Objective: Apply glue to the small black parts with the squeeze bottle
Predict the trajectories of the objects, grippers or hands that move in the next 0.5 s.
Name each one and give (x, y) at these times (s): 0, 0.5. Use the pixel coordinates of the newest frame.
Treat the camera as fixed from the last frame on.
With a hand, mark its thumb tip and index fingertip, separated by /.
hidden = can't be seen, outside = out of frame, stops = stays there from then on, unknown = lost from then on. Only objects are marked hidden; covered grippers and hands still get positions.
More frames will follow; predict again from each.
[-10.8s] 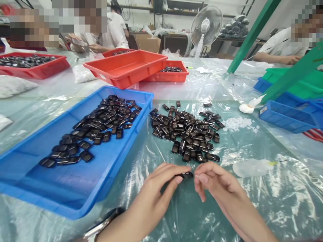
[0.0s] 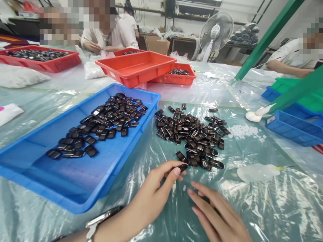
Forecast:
small black plastic part: (182, 167) (186, 176)
left hand: (180, 167)/(187, 169) (184, 177)/(194, 172)
right hand: (198, 207)/(181, 193) (204, 181)/(199, 186)

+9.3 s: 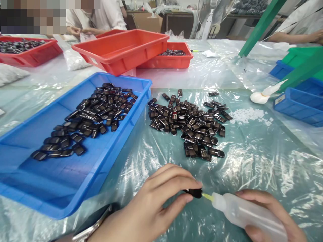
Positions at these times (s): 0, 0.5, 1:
small black plastic part: (195, 192) (170, 158) (172, 159)
left hand: (190, 195)/(206, 189) (166, 160)/(179, 153) (170, 162)/(178, 155)

